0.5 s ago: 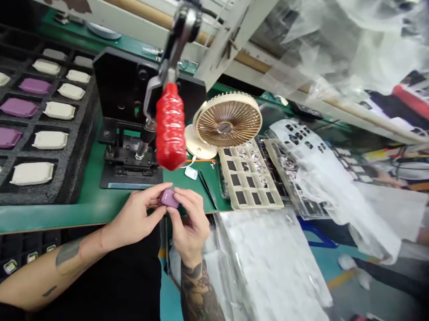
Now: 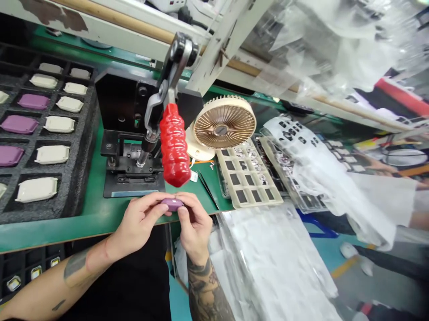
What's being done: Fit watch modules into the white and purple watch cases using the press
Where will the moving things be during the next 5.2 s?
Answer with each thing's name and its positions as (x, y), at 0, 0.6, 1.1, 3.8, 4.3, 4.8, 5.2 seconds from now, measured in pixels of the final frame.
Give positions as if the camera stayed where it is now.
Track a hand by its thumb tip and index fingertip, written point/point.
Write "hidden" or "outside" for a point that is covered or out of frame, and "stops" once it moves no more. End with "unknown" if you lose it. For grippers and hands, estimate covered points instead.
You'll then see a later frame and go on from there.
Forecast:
purple watch case: (172, 205) (137, 190) (148, 211) (3, 74) stops
purple watch case: hidden hidden hidden hidden hidden (83, 227) (124, 199)
black tweezers: (208, 190) (208, 190) (208, 190) hidden hidden hidden (172, 206)
left hand: (168, 203)/(175, 198) (139, 202)/(136, 179) (143, 222)/(146, 200) outside outside (77, 236)/(88, 212) (128, 205)/(128, 185)
right hand: (180, 205)/(173, 199) (200, 192)/(222, 130) unknown

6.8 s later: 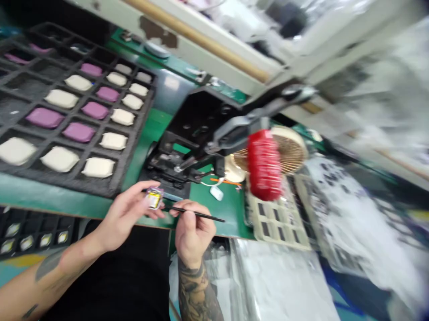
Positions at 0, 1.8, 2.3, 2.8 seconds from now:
black tweezers: (194, 213) (223, 212) stops
right hand: (183, 210)/(179, 209) (320, 210)/(328, 214) (313, 198)/(320, 202) (296, 211)/(286, 213)

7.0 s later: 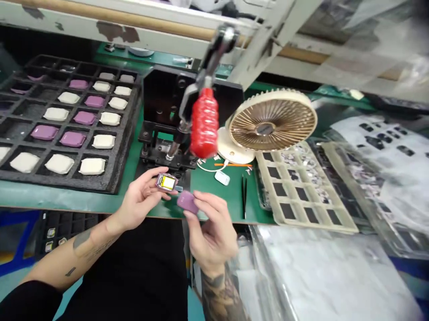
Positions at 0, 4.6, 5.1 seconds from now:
black tweezers: (244, 194) hidden (248, 186)
left hand: (165, 193)/(168, 171) (85, 71)/(76, 61) unknown

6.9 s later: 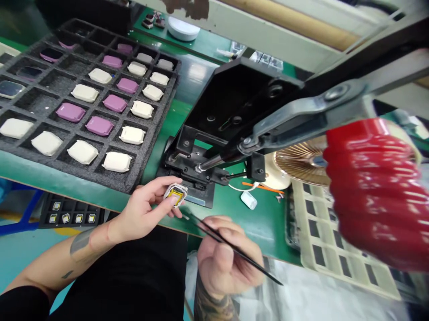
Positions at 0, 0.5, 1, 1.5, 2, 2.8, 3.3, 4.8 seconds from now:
white watch case: (176, 194) (174, 188) (179, 203) (185, 208) (191, 212) (186, 211) (187, 213) (191, 207)
black tweezers: (231, 247) outside (330, 175) (278, 216) (271, 224) stops
left hand: (177, 200)/(182, 182) (177, 191)/(175, 177) (185, 204)/(175, 180) unknown
right hand: (218, 235)/(220, 226) (330, 320)/(308, 309) (322, 179)/(330, 167) (282, 242)/(266, 221) outside (341, 207)/(327, 200) (326, 202)/(326, 197) (207, 213)/(207, 208)

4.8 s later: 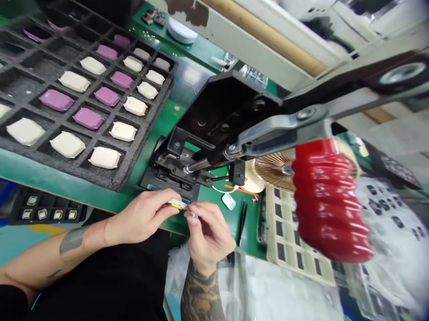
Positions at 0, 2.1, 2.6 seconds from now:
left hand: (178, 206)/(181, 209) (179, 209)/(175, 194) unknown

